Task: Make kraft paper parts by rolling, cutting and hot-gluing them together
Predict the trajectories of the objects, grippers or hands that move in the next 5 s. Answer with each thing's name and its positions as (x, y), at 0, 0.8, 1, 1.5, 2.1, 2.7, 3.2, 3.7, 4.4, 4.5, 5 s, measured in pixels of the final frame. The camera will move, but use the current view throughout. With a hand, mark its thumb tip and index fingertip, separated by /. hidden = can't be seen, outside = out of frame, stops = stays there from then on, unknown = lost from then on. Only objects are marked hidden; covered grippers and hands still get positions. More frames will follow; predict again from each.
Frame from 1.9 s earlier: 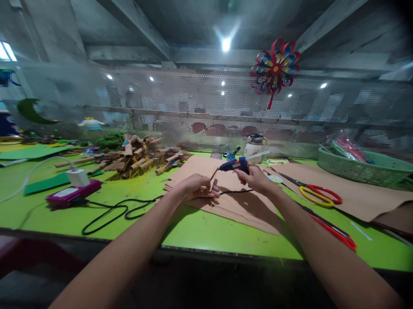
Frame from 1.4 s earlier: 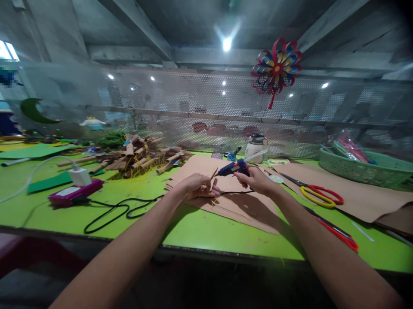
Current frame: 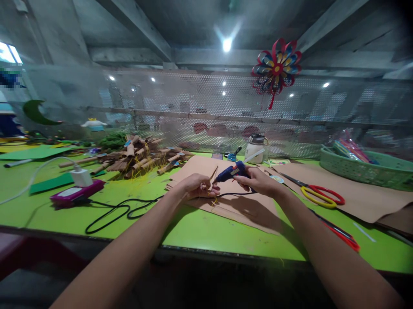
blue hot glue gun: (232, 171) (231, 172) (231, 172) (231, 173) (232, 172) (232, 173) (233, 172) (234, 170) (232, 173) (233, 172) (246, 167)
right hand: (235, 178)/(237, 181) (235, 181)/(238, 184) (235, 179)/(238, 182) (235, 181)/(238, 184) (236, 180)/(237, 182) (236, 181)/(239, 183) (237, 179)/(240, 182) (237, 177)/(238, 180) (237, 181)/(240, 184) (238, 179)/(240, 183) (245, 161)/(244, 166)

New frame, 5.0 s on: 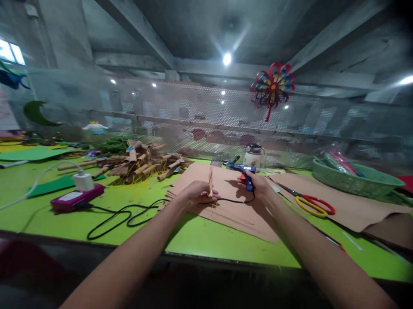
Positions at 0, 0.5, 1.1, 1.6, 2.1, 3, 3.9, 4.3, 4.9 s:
blue hot glue gun: (245, 176) (238, 174) (231, 172) stops
rolled kraft paper tube: (211, 182) (211, 182) (219, 187) (223, 189) (224, 190) (225, 185) stops
left hand: (211, 193)/(214, 190) (213, 194)/(215, 191) (221, 197)/(223, 195) (224, 198)/(226, 196) (226, 193)/(225, 199) (224, 192)/(223, 195) (224, 191)/(224, 192) (223, 194)/(228, 190) (223, 193)/(223, 195)

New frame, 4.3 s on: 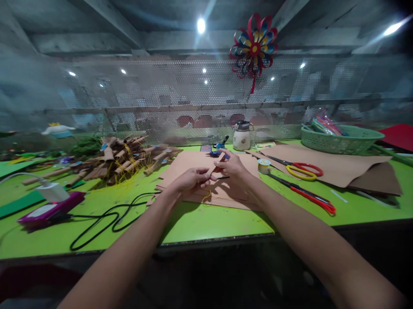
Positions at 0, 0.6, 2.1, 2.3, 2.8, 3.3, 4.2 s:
left hand: (213, 177)/(217, 173) (212, 176)/(213, 179) (215, 170)/(207, 178) (214, 171)/(207, 179) (212, 172)/(206, 179) (213, 173)/(208, 182) (210, 176)/(213, 170)
right hand: (214, 163)/(217, 150) (222, 158)/(217, 156) (212, 163)/(215, 159) (216, 160)/(215, 161) (217, 161)/(215, 161) (219, 159)/(216, 159) (226, 154)/(222, 154)

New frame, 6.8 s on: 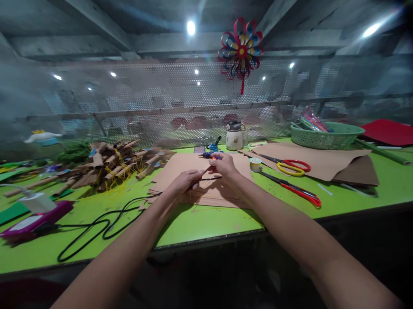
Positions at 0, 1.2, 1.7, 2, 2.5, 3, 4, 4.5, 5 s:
rolled kraft paper tube: (206, 169) (208, 168) (208, 168) (208, 168) (209, 169) (210, 165) (209, 161) (205, 166) (195, 162)
left hand: (205, 173)/(199, 180) (205, 177)/(206, 178) (204, 173)/(199, 182) (206, 174)/(200, 181) (204, 178)/(203, 181) (207, 178)/(204, 182) (200, 160)/(201, 164) (207, 165)/(211, 170) (194, 163)/(201, 166)
right hand: (209, 161)/(210, 156) (217, 157)/(215, 155) (204, 167)/(208, 156) (208, 162)/(210, 153) (215, 157)/(213, 157) (210, 161)/(215, 149) (210, 151)/(214, 137) (207, 151)/(209, 143) (215, 143)/(211, 145)

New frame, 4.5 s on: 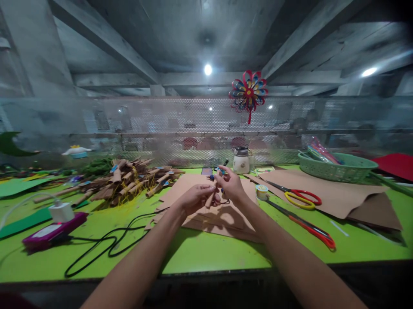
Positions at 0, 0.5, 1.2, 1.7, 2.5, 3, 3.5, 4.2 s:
rolled kraft paper tube: (213, 190) (204, 186) (197, 177) (184, 169) (186, 170) (194, 170) (204, 176) (200, 179)
left hand: (215, 189)/(218, 195) (204, 186)/(210, 190) (198, 176)/(201, 176) (187, 172)/(188, 169) (189, 172)/(190, 169) (199, 174)/(200, 171) (209, 182)/(211, 181) (200, 174)/(206, 176)
right hand: (216, 175)/(218, 167) (224, 169)/(220, 170) (195, 193)/(195, 192) (209, 188)/(207, 194) (238, 167)/(233, 164) (236, 159)/(228, 163) (210, 186)/(205, 185) (203, 187)/(202, 190)

